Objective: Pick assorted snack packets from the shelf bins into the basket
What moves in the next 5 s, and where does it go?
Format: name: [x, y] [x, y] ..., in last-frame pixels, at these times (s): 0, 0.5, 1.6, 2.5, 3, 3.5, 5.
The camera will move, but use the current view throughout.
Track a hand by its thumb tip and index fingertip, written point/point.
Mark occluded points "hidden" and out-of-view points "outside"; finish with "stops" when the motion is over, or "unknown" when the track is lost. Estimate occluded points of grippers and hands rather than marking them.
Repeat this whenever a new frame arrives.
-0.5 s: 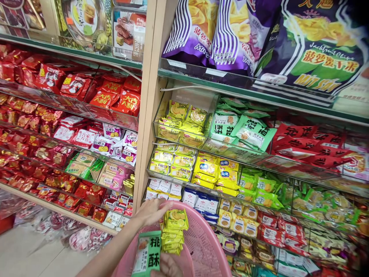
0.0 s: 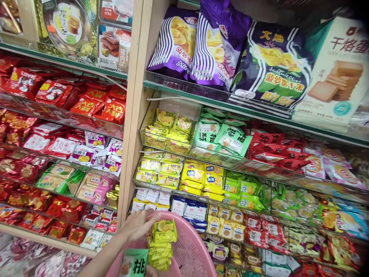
pink plastic basket: [167, 251] [166, 243] [169, 236] [162, 258] [161, 262] stops
green walnut cookie packet: hidden [134, 258] hidden [128, 275] hidden hidden hidden
green walnut cookie packet: [232, 141] [232, 141] [227, 137] [232, 167] [132, 275] outside hidden
left hand: [158, 215]/[156, 215] [155, 214]/[153, 210] [151, 213]/[151, 214] [151, 213]/[149, 221] [152, 212]/[151, 216] [153, 212]/[151, 211] [154, 211]/[153, 211]

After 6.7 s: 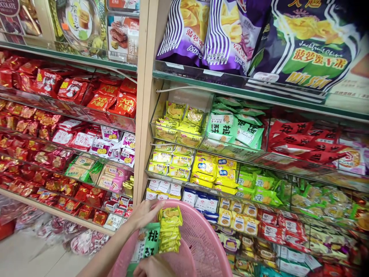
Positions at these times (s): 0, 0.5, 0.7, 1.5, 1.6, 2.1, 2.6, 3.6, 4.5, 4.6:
pink plastic basket: [174, 246] [175, 246] [175, 242] [178, 230] [178, 228] [177, 226] [178, 223] stops
green walnut cookie packet: [147, 245] [147, 248] [147, 246] [150, 236] [150, 235] [151, 232] [152, 229] stops

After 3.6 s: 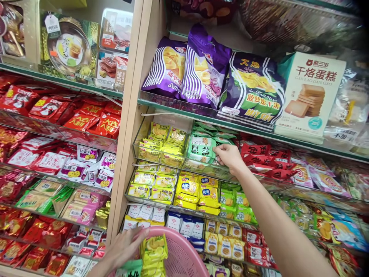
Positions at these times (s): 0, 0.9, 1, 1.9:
pink plastic basket: [161, 257] [160, 258] [160, 259] outside
green walnut cookie packet: [129, 270] [127, 272] [127, 272] outside
green walnut cookie packet: [202, 149] [205, 147] [206, 152] [206, 176]
right hand: [214, 148]/[215, 151] [216, 146]/[224, 149] [218, 147]/[224, 149] [217, 164]/[218, 171]

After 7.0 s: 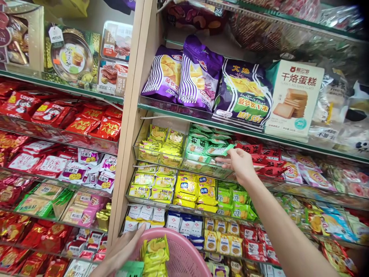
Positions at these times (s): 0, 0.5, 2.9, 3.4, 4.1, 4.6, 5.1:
pink plastic basket: [164, 257] [159, 275] outside outside outside outside outside
green walnut cookie packet: [130, 270] outside hidden hidden hidden hidden hidden
green walnut cookie packet: [219, 151] [216, 174] hidden hidden outside outside outside
left hand: [145, 227]/[144, 235] [145, 225]/[143, 244] [144, 220]/[143, 239] [145, 220]/[144, 239] [145, 225]/[145, 242] [143, 226]/[140, 242] [142, 227]/[140, 240]
right hand: [225, 150]/[229, 153] [230, 180]/[233, 183] unknown

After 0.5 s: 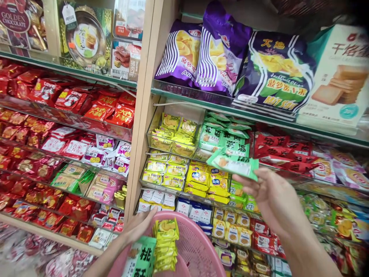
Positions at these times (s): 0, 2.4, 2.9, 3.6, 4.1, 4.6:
pink plastic basket: [170, 251] [168, 254] [169, 256] [169, 263] [167, 268] [166, 268]
green walnut cookie packet: [234, 164] hidden hidden [137, 263] [135, 267] [134, 268]

